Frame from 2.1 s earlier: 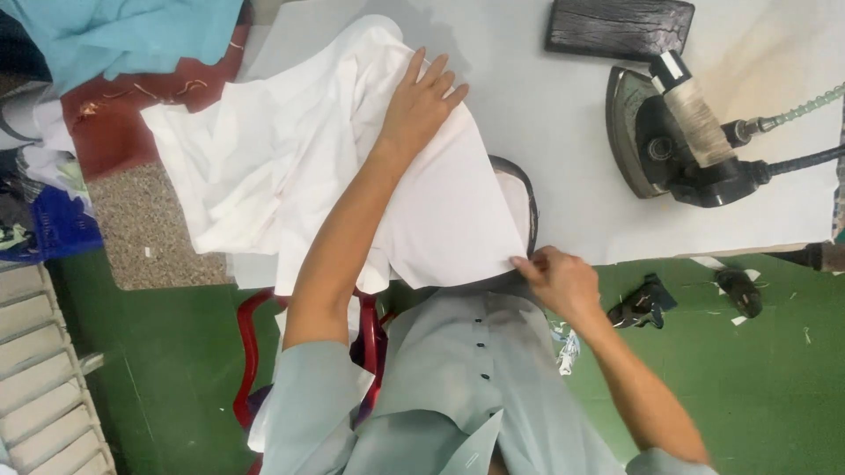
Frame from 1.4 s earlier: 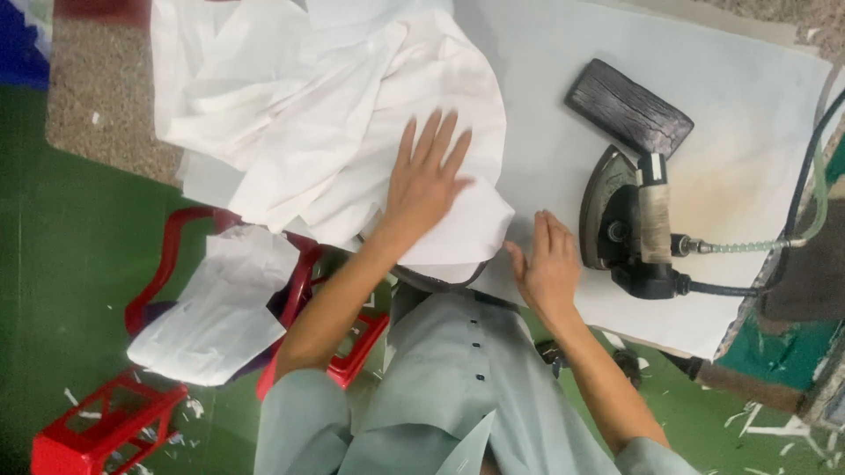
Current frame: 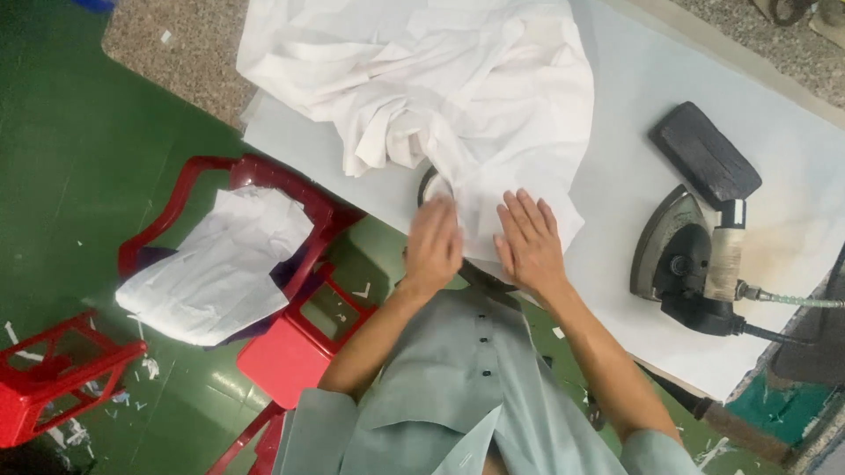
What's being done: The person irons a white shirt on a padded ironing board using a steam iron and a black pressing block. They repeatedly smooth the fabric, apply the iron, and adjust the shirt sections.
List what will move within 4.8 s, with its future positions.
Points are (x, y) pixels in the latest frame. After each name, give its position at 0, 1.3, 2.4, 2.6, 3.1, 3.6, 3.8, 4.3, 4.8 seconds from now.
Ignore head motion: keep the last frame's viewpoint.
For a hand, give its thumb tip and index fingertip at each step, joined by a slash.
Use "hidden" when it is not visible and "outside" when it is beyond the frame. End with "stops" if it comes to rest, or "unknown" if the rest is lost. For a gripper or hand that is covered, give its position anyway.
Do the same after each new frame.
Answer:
white shirt: (442, 99) (466, 107) stops
steam iron: (693, 264) (693, 264) (505, 236) (482, 238) (491, 234) (481, 230) (454, 231) (469, 223) (589, 293)
black pressing block: (706, 156) (706, 156) (387, 310) (405, 321) (416, 343) (379, 299) (366, 299) (367, 287) (466, 229)
left hand: (459, 229)/(450, 200) (653, 153)/(701, 132) (395, 324)/(378, 302) (402, 324)/(405, 308) (403, 332)/(429, 311) (368, 305)/(404, 274) (361, 304)/(392, 275) (353, 293)/(381, 264) (480, 252)/(485, 215)
right hand: (492, 242)/(493, 208) (679, 277)/(735, 272) (481, 231)/(508, 202) (447, 234)/(483, 208) (452, 221)/(486, 201) (456, 217)/(489, 200) (429, 228)/(459, 209) (433, 230)/(460, 215) (570, 293)/(583, 262)

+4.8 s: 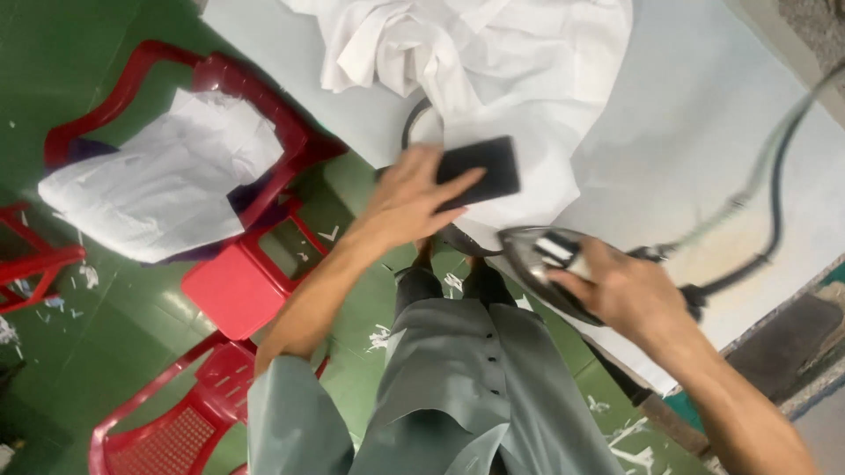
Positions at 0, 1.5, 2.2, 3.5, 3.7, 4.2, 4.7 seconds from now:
white shirt: (482, 66) (482, 66) (482, 66) outside outside outside (448, 8)
steam iron: (578, 277) (611, 266) (712, 271) (747, 255) stops
black pressing block: (456, 178) (519, 187) outside stops
oval ironing pad with dark rim: (469, 175) (469, 175) (469, 175) (469, 175) (469, 175) (468, 173) (548, 206)
left hand: (463, 211)/(478, 169) (464, 219)/(477, 183) (688, 39)/(704, 4) unknown
right hand: (554, 272)/(574, 241) (614, 248)/(641, 248) (747, 252)/(764, 270) outside (700, 126)/(756, 107) (548, 191)/(543, 203) (625, 240)/(673, 237)

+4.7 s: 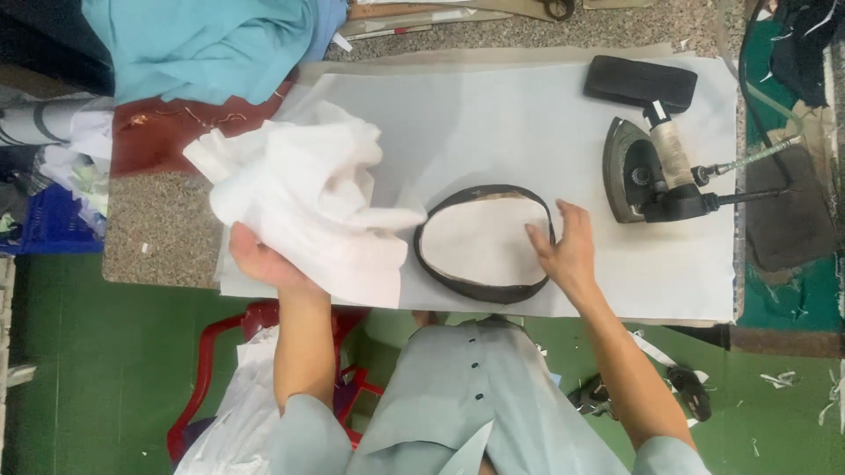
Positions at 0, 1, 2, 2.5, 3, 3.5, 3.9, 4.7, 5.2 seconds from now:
white shirt: (310, 205) (211, 290) (424, 136) (417, 148) (436, 142) stops
steam iron: (656, 174) (656, 174) (656, 174) (656, 174) (656, 174) (656, 174) (634, 203) (641, 230) (468, 258)
black pressing block: (640, 83) (640, 83) (640, 83) (640, 83) (640, 83) (640, 83) (666, 64) (476, 259) (331, 327)
right hand: (527, 231)/(555, 207) (441, 316)/(438, 314) (497, 256)/(506, 219) (441, 298)/(436, 258) (479, 253)/(480, 219) (591, 194)/(601, 173) (648, 172)/(666, 163) (625, 214)/(646, 193) (431, 267)/(447, 244)

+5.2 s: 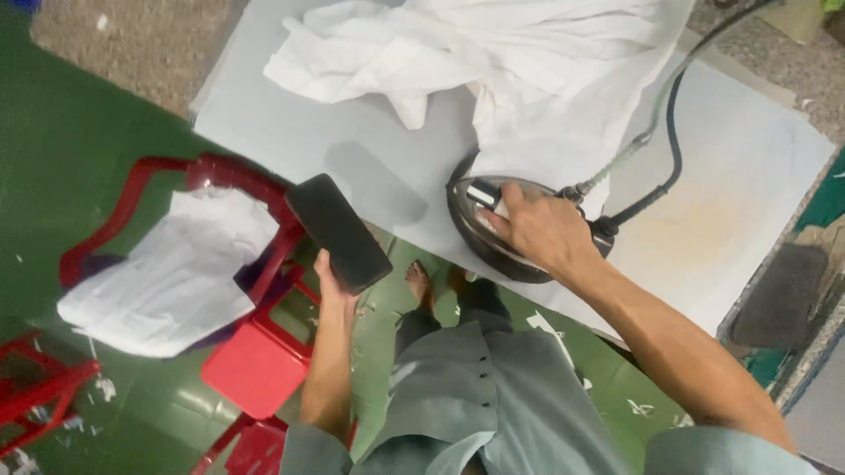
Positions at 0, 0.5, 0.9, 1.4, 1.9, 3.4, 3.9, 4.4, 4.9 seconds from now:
white shirt: (508, 59) (508, 59) (508, 59) (508, 59) (508, 59) (508, 59) (508, 59) (508, 59) (523, 100)
steam iron: (522, 224) (496, 204) (514, 223) (504, 221) (579, 237) (676, 252) (687, 243) stops
black pressing block: (339, 234) (398, 293) (423, 327) (390, 270) (487, 209) (734, 172) stops
left hand: (330, 235)/(346, 227) (388, 306)/(415, 278) (414, 342)/(439, 308) (382, 275)/(407, 246) (483, 237)/(516, 218) (645, 180)/(673, 150) (529, 257)/(538, 214) (436, 224)/(439, 210) (456, 198)/(453, 203)
right hand: (490, 219)/(515, 200) (456, 204)/(481, 191) (484, 232)/(511, 221) (468, 209)/(492, 203) (596, 199)/(613, 221) (693, 232)/(721, 239) (622, 267)/(678, 245) (544, 292)/(556, 277) (564, 267)/(565, 258)

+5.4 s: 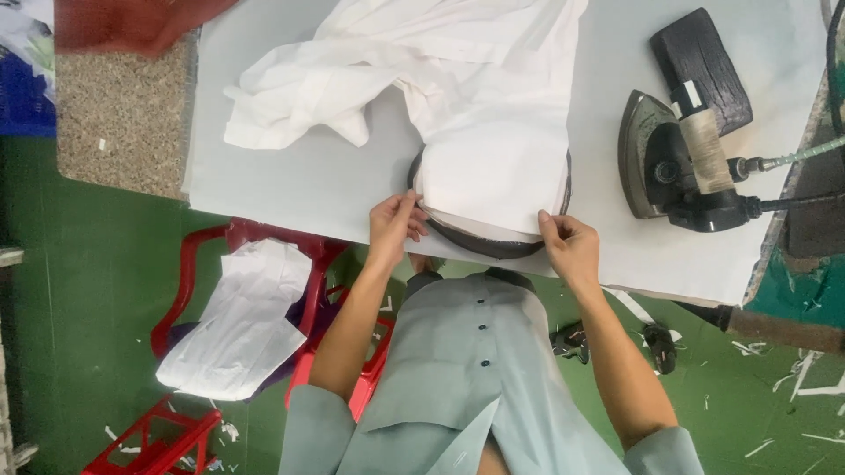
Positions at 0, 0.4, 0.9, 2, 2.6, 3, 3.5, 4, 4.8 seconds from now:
white shirt: (442, 73) (443, 75) (444, 90) (449, 69) (456, 71) stops
steam iron: (680, 165) (680, 165) (680, 165) (680, 165) (680, 165) (677, 162) (669, 201) (669, 208) (473, 202)
black pressing block: (701, 74) (701, 74) (701, 74) (701, 74) (701, 74) (701, 74) (709, 75) (457, 176) (390, 303)
left hand: (412, 192)/(421, 200) (426, 192)/(428, 204) (442, 228)/(438, 224) (421, 183)/(417, 174) (477, 221)/(454, 177) (534, 149)/(526, 107) (676, 94)/(732, 69) (474, 207)/(478, 167) (377, 301)/(406, 279)
right hand: (542, 217)/(542, 229) (545, 214)/(543, 227) (553, 222)/(569, 202) (465, 201)/(459, 179) (481, 175)/(496, 141) (683, 146)/(722, 111) (674, 230)/(727, 195) (667, 191)/(673, 175) (413, 209)/(441, 190)

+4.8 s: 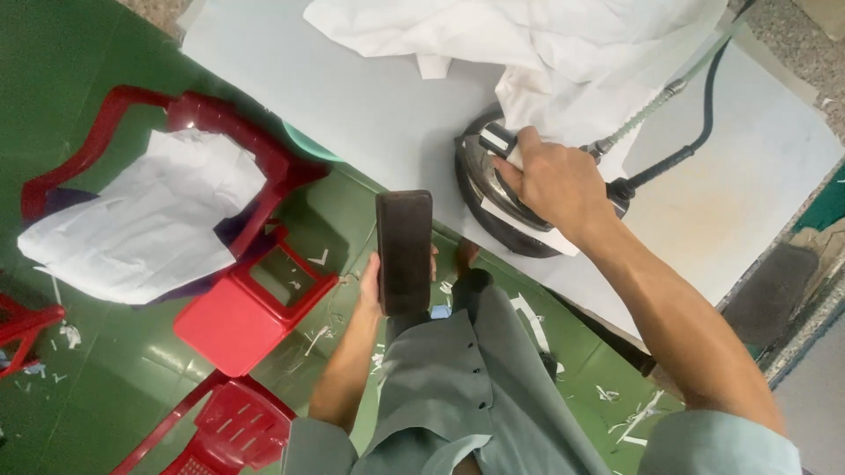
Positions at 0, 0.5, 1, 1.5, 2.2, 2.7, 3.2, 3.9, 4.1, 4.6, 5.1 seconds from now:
steam iron: (535, 185) (563, 179) (545, 172) (530, 167) (518, 171) (672, 259) (665, 296) (706, 221) (710, 227) stops
black pressing block: (405, 252) (379, 258) (369, 184) (361, 212) (370, 232) (497, 180) (681, 192) (750, 162) stops
left hand: (385, 246)/(422, 235) (349, 259)/(406, 240) (339, 187)/(398, 179) (335, 224)/(379, 202) (339, 246)/(391, 221) (503, 209)/(517, 173) (687, 206)/(707, 192) (500, 84)/(484, 106) (512, 55)/(499, 83) (485, 141)/(464, 141) (483, 146)/(465, 142)
right hand: (499, 164)/(529, 158) (536, 159)/(566, 152) (518, 151)/(546, 145) (489, 160)/(512, 150) (478, 172)/(500, 154) (683, 244)/(707, 233) (679, 279)/(700, 278) (667, 250)/(742, 230) (621, 246)/(658, 233) (571, 214)/(587, 216) (584, 211)/(599, 198)

